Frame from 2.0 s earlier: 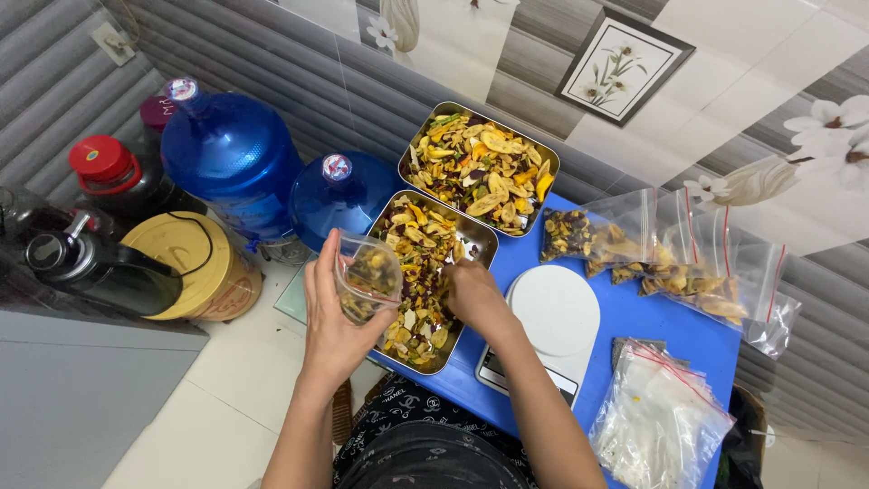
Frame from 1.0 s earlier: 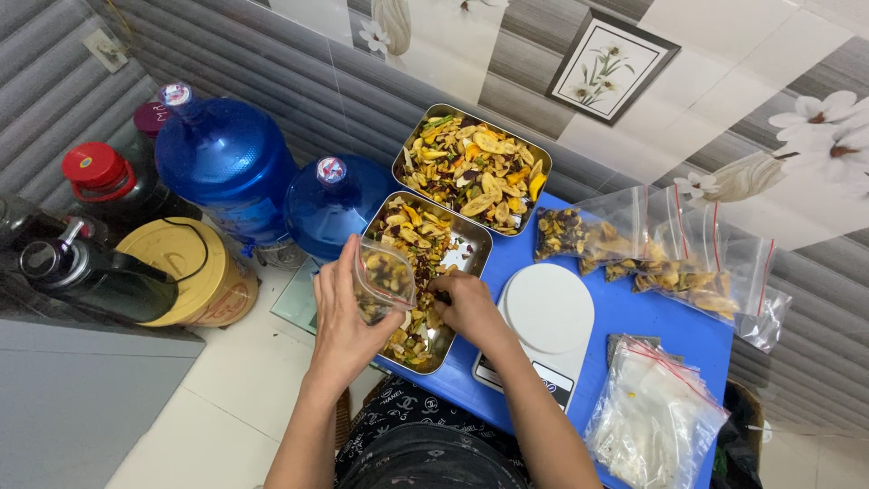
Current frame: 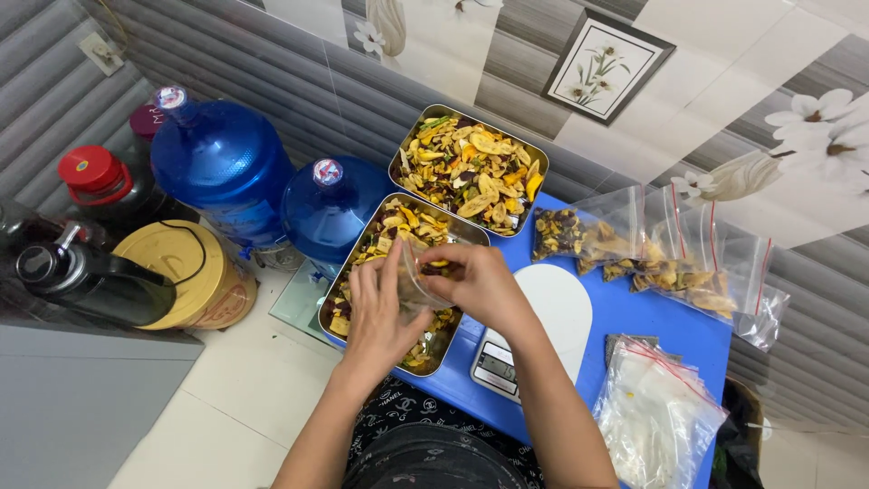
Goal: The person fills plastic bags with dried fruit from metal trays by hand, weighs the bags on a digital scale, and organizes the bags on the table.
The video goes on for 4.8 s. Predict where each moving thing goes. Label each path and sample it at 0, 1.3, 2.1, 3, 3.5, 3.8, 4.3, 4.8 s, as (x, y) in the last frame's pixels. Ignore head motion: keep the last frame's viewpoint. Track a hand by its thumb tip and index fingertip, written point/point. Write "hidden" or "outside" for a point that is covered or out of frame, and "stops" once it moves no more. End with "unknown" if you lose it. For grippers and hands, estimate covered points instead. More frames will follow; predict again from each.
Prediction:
clear zip bag of dried fruit: (418, 283) (363, 286) (391, 284) (414, 281) (412, 284) (410, 285) (354, 286) (358, 282)
left hand: (428, 306)/(399, 236) (387, 305)/(334, 240) (403, 308)/(363, 234) (420, 309)/(388, 234) (421, 311)/(397, 238) (420, 309)/(394, 239) (393, 305)/(313, 232) (386, 304)/(324, 232)
right hand: (425, 290)/(418, 263) (431, 313)/(430, 283) (441, 304)/(434, 288) (436, 283)/(440, 251) (427, 298)/(419, 274) (419, 287)/(422, 305) (446, 269)/(434, 256) (436, 316)/(427, 293)

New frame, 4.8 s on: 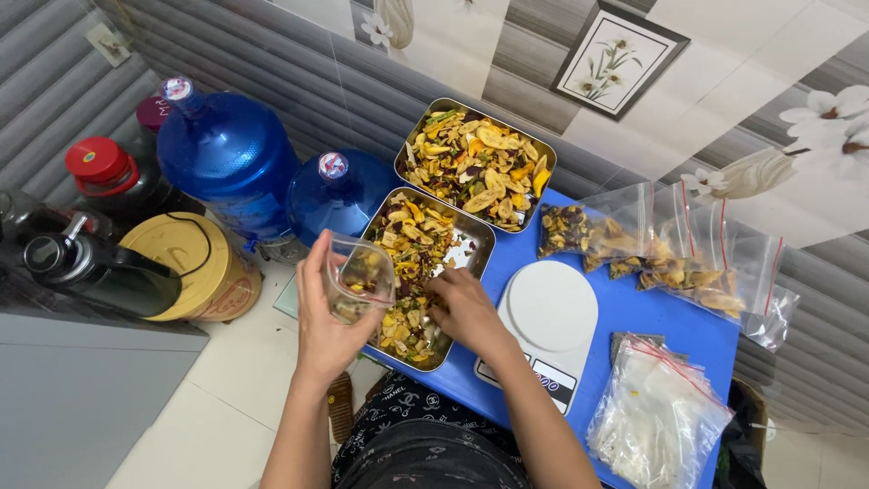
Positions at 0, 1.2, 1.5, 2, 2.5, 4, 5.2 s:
clear zip bag of dried fruit: (358, 280) (393, 290) (406, 285) (415, 285) (409, 288) (371, 287) (418, 280)
left hand: (387, 302)/(324, 229) (405, 317)/(367, 241) (414, 311)/(380, 237) (422, 313)/(402, 238) (421, 310)/(392, 243) (391, 307)/(347, 239) (423, 305)/(391, 239)
right hand: (437, 314)/(428, 291) (434, 302)/(426, 287) (440, 277)/(442, 253) (427, 293)/(415, 270) (421, 281)/(402, 279) (427, 311)/(422, 289) (430, 275)/(434, 246)

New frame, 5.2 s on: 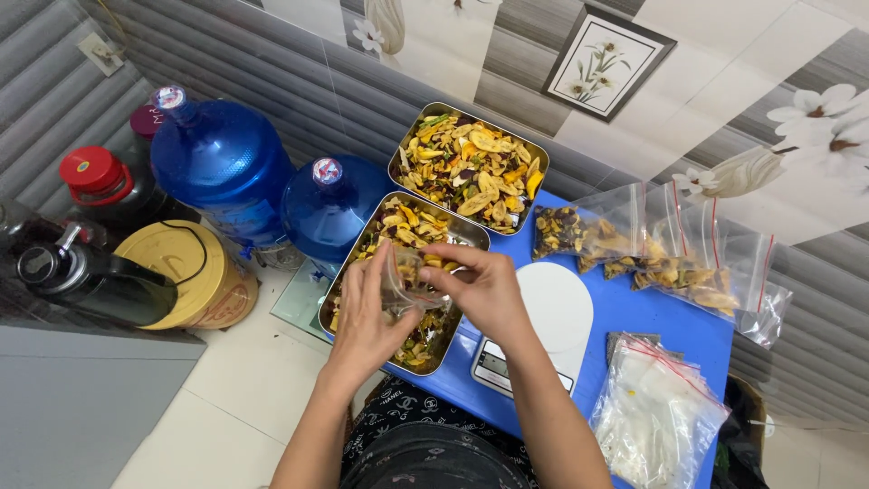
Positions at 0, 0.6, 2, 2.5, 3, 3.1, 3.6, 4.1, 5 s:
clear zip bag of dried fruit: (413, 281) (405, 291) (401, 304) (358, 289) (345, 273) (355, 273) (388, 281) (390, 283) (367, 286)
left hand: (418, 306)/(386, 241) (425, 314)/(396, 244) (371, 263)/(414, 276) (303, 256)/(351, 265) (303, 272)/(337, 272) (309, 271)/(343, 270) (354, 278)/(358, 272) (411, 340)/(352, 251) (382, 318)/(335, 251)
right hand: (424, 276)/(427, 247) (419, 298)/(401, 280) (403, 363)/(383, 348) (431, 297)/(423, 284) (419, 313)/(412, 295) (409, 312)/(405, 278) (414, 305)/(413, 309) (405, 300)/(404, 302) (407, 311)/(397, 287)

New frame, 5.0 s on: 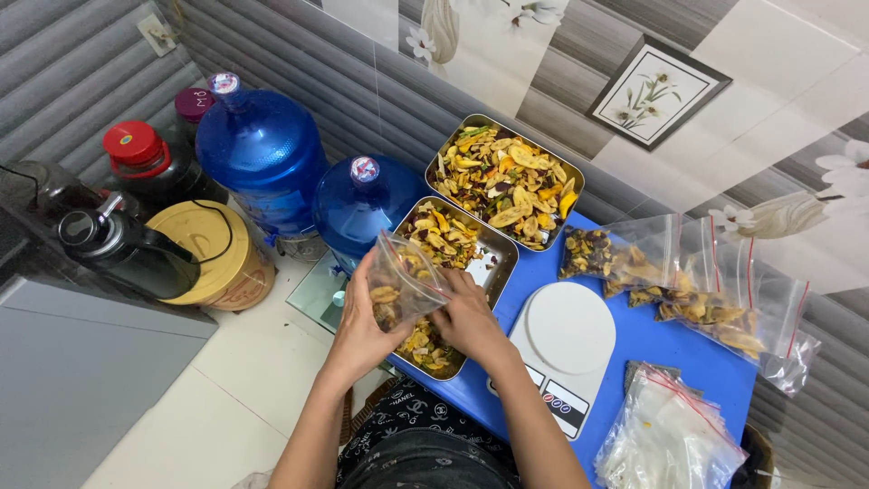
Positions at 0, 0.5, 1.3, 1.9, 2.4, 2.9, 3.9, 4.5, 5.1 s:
clear zip bag of dried fruit: (403, 283) (408, 293) (433, 289) (428, 295) (428, 300) (405, 286) (421, 286) (435, 286) (437, 293)
left hand: (415, 316)/(376, 245) (424, 334)/(391, 264) (419, 327)/(407, 261) (416, 334)/(410, 265) (419, 335)/(416, 267) (406, 327)/(387, 258) (410, 328)/(399, 260) (419, 327)/(410, 258) (416, 329)/(417, 265)
right hand: (435, 312)/(427, 288) (453, 310)/(447, 279) (469, 287)/(470, 262) (454, 288)/(447, 274) (439, 322)/(431, 313) (455, 336)/(453, 275) (460, 309)/(455, 287) (467, 278)/(471, 248) (458, 294)/(444, 269)

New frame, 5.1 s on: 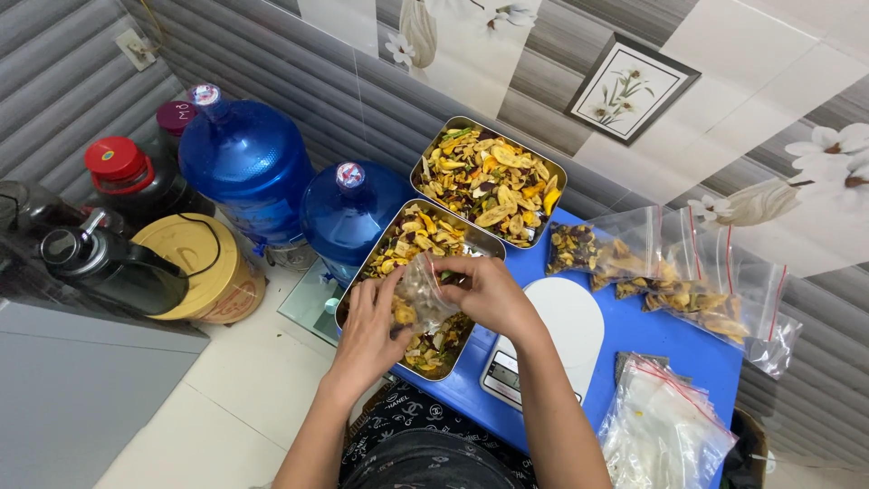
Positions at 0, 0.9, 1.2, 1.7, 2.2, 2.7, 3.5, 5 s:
clear zip bag of dried fruit: (424, 295) (420, 295) (392, 287) (384, 282) (378, 282) (379, 286) (402, 292) (426, 298)
left hand: (405, 332)/(403, 269) (402, 334)/(395, 266) (403, 325)/(375, 261) (410, 314)/(372, 252) (402, 315)/(364, 252) (398, 315)/(364, 259) (401, 332)/(378, 267) (407, 335)/(404, 271)
right hand: (443, 294)/(429, 271) (446, 286)/(438, 264) (507, 294)/(504, 288) (482, 323)/(483, 317) (480, 310)/(475, 308) (425, 319)/(425, 314) (443, 331)/(440, 321) (442, 295)/(435, 268)

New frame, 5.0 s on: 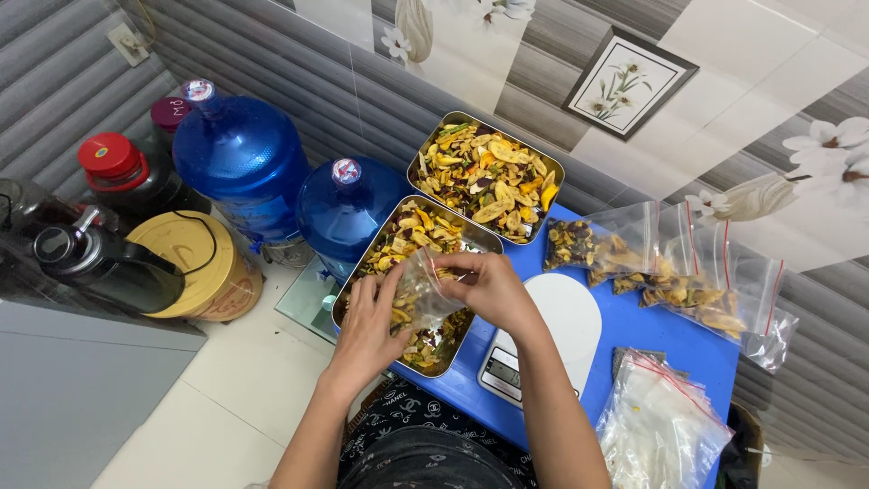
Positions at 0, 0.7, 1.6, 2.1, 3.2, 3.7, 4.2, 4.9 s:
clear zip bag of dried fruit: (424, 292) (420, 292) (413, 283) (430, 283) (432, 298) (425, 303) (443, 286) (454, 276)
left hand: (405, 330)/(402, 265) (403, 331)/(399, 264) (432, 330)/(378, 253) (381, 275)/(428, 272) (395, 269)/(422, 268) (407, 262)/(443, 262) (404, 268)/(431, 261) (415, 275)/(444, 267)
right hand: (440, 290)/(433, 262) (440, 276)/(429, 263) (440, 272)/(435, 265) (471, 281)/(466, 266) (453, 330)/(455, 317) (456, 338)/(453, 324) (462, 335)/(466, 279) (472, 306)/(472, 290)

